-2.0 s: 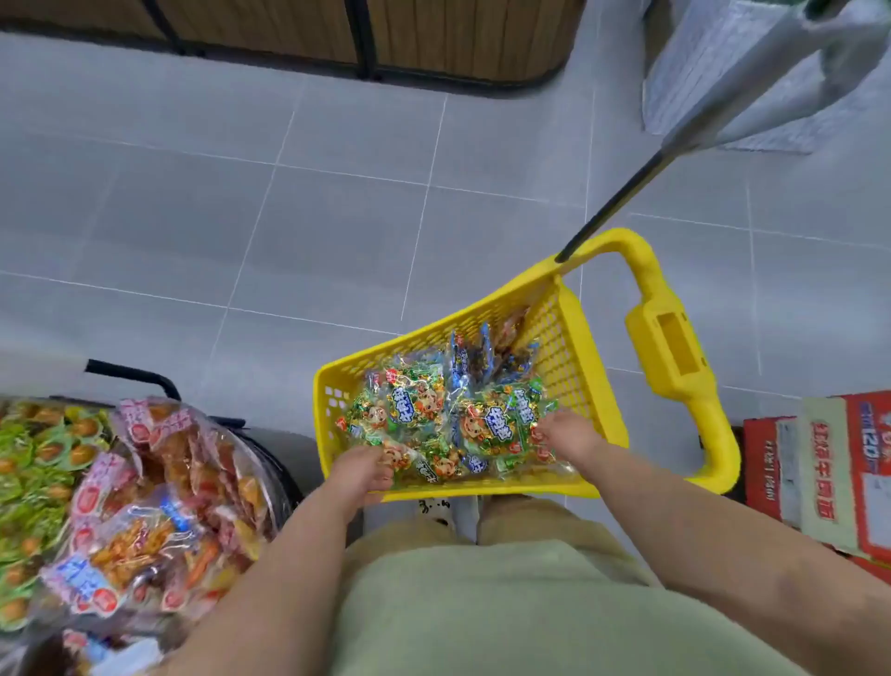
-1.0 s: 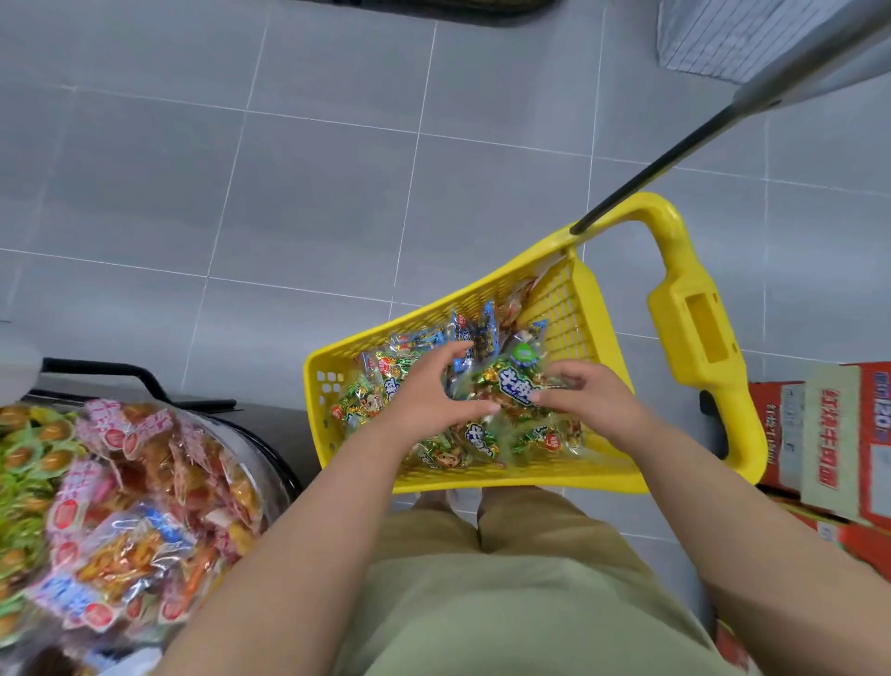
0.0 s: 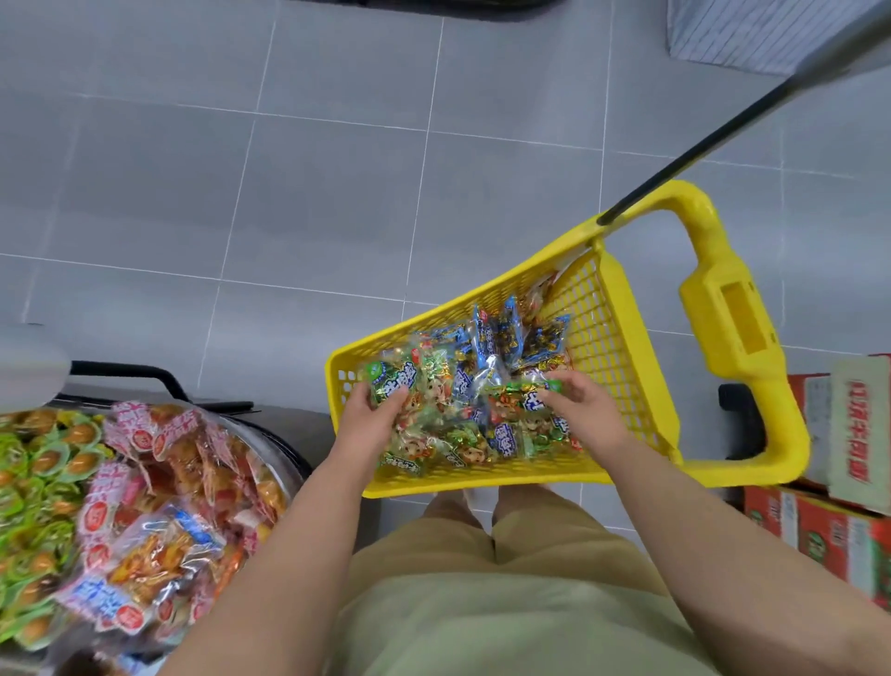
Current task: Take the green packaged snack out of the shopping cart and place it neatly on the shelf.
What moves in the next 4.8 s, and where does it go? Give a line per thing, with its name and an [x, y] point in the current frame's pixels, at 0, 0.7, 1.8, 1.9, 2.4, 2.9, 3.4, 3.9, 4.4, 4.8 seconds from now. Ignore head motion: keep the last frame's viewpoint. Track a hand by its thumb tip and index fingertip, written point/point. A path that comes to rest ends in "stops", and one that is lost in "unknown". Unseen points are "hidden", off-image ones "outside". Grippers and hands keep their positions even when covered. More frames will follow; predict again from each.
green snack packet: [523, 399] [403, 399] [318, 494] [310, 519] outside outside outside outside outside outside
green snack packet: hidden hidden [408, 409] [400, 432] outside outside outside outside outside outside
left hand: [402, 381]/[365, 373] [413, 409]/[367, 385] [311, 500]/[258, 503] [302, 525]/[247, 533] outside outside outside outside outside unknown
right hand: [535, 390]/[540, 377] [400, 347]/[403, 334] [420, 403]/[434, 386] [413, 411]/[417, 409] [290, 650]/[282, 629] outside outside outside outside outside

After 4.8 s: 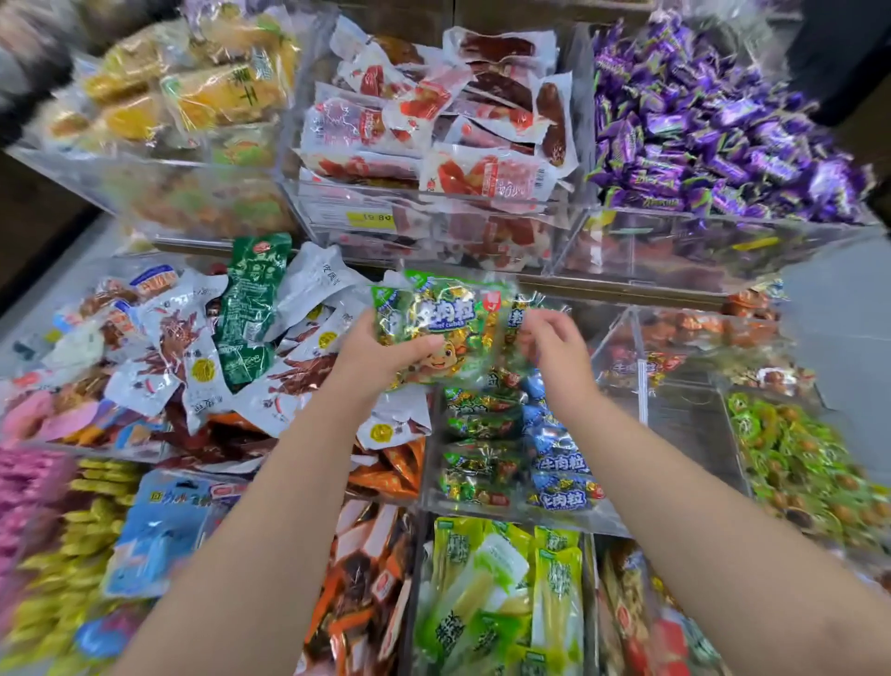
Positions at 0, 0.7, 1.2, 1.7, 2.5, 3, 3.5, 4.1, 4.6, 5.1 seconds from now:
green snack packet: hidden [389, 309] [389, 312] [413, 321] [529, 344] [492, 366] [504, 318] [491, 325] stops
green snack packet: [441, 328] [521, 330] [491, 352] [485, 368] stops
green snack packet: [521, 323] [524, 314] [526, 309] [496, 312] [498, 314] [498, 315] hidden hidden hidden hidden
left hand: [443, 338]/[377, 299] [394, 302]/[340, 295] [391, 306]/[333, 303] [414, 321]/[402, 314] [449, 340]/[413, 286] [450, 361]/[417, 303] [450, 363]/[418, 310] [448, 362]/[420, 306] [449, 362]/[420, 309] [460, 389]/[444, 337]
right hand: [511, 315]/[517, 318] [522, 337]/[543, 330] [499, 347]/[536, 336] [514, 328]/[525, 320] [523, 360]/[545, 341] [494, 378]/[527, 361] [499, 332]/[523, 307] [475, 343]/[525, 306] [492, 337]/[560, 311] [554, 373]/[549, 378]

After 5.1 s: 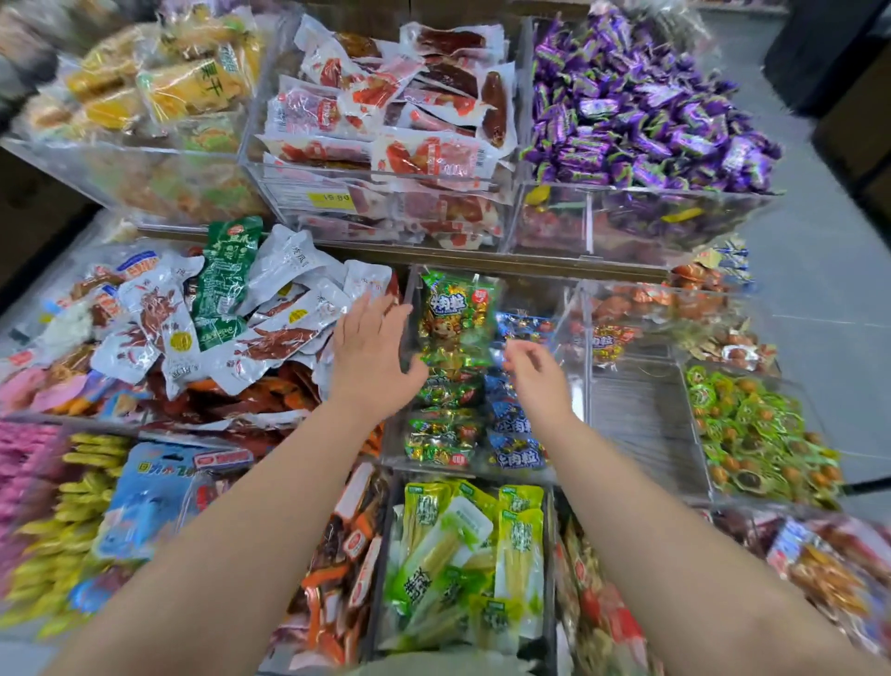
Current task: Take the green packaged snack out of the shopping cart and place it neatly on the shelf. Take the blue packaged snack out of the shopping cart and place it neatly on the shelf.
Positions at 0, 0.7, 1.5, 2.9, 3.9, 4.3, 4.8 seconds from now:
left hand: [416, 354]/[402, 308] outside outside outside outside outside outside
right hand: [504, 340]/[500, 344] outside outside outside outside outside outside

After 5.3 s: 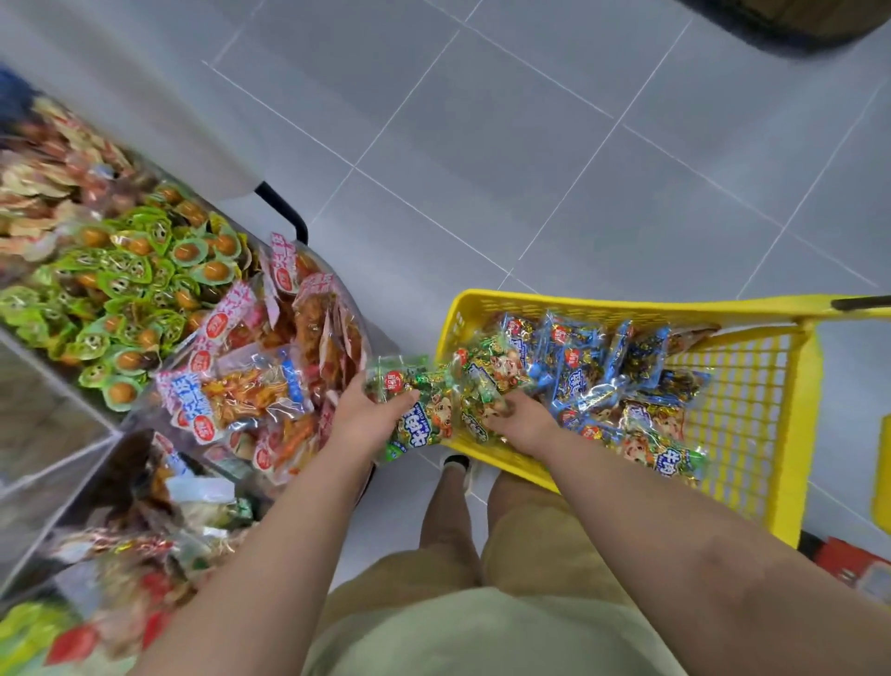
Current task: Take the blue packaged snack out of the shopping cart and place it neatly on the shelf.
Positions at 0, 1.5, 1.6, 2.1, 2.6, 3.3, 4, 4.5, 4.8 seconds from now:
green snack packet: [414, 406] outside outside outside outside outside outside outside outside
green snack packet: [483, 394] outside outside outside outside outside outside outside outside
left hand: [417, 386]/[368, 363] outside outside outside outside outside outside outside outside
right hand: [485, 416]/[500, 402] outside outside outside outside outside outside outside outside

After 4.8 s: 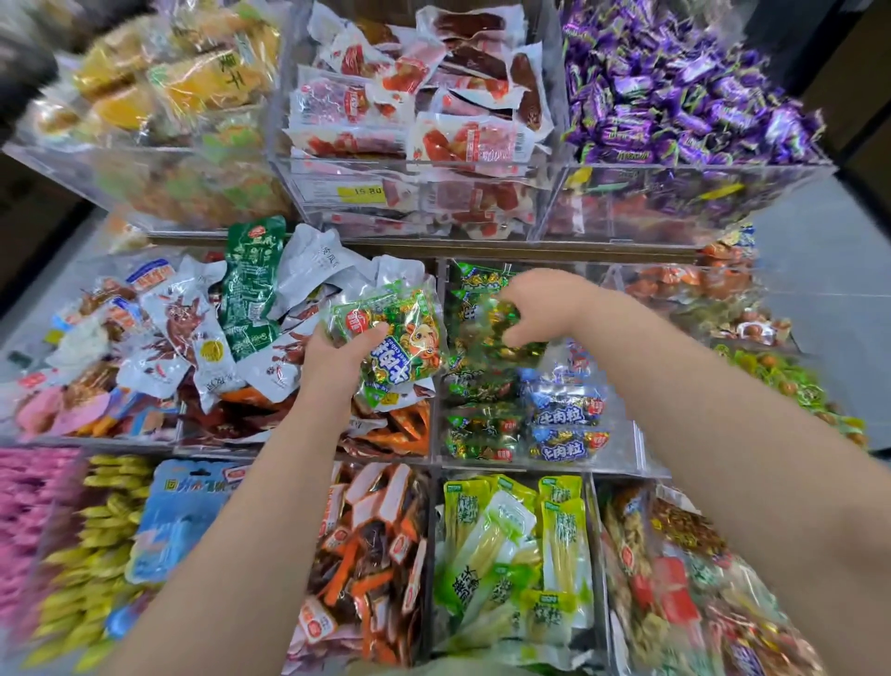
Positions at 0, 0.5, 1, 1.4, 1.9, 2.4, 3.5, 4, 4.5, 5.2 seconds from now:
green snack packet: hidden hidden hidden hidden hidden hidden hidden [387, 289] [383, 308] [498, 350]
green snack packet: [388, 343] [387, 339] [398, 319] [398, 319] [398, 320] [397, 322] [482, 386] [485, 367] [482, 363] hidden
green snack packet: [496, 329] [518, 356] [524, 337] [507, 334] [487, 345] [488, 339] hidden [486, 332] stops
left hand: [385, 321]/[352, 310] [385, 320]/[355, 309] [401, 297]/[355, 276] [400, 303]/[367, 285] [400, 305]/[360, 287] [401, 310]/[373, 289] [510, 347]/[470, 316] [366, 258]/[321, 270] [360, 274]/[325, 293] [470, 345]/[462, 343]
right hand: [500, 331]/[507, 318] [523, 351]/[556, 339] [530, 331]/[533, 317] [512, 323]/[529, 320] [459, 365]/[494, 322] [469, 351]/[530, 302] [484, 412]/[520, 350] [500, 376]/[519, 388] [463, 385]/[514, 316] [502, 368]/[517, 361]

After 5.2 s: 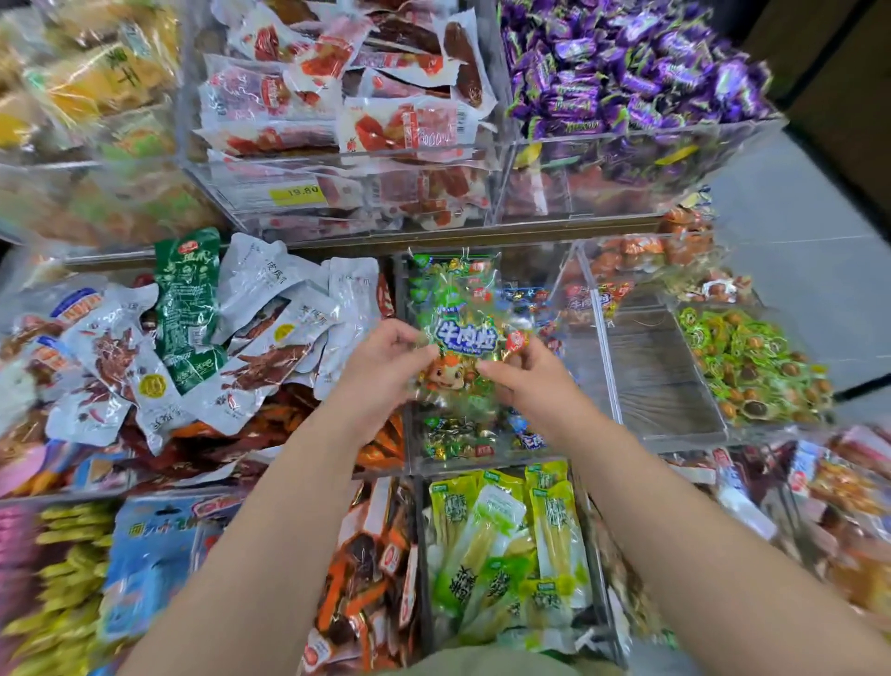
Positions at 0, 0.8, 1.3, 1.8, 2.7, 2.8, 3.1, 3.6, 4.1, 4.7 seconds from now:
green snack packet: [465, 347] [452, 361] [455, 380] [455, 380] hidden hidden hidden hidden hidden hidden
left hand: [434, 345]/[425, 345] [425, 402]/[370, 308] [426, 405]/[371, 308] [538, 525]/[543, 513] outside outside outside outside outside outside
right hand: [471, 366]/[487, 355] [441, 395]/[498, 310] [504, 396]/[513, 370] [610, 651]/[603, 654] outside outside outside outside outside outside

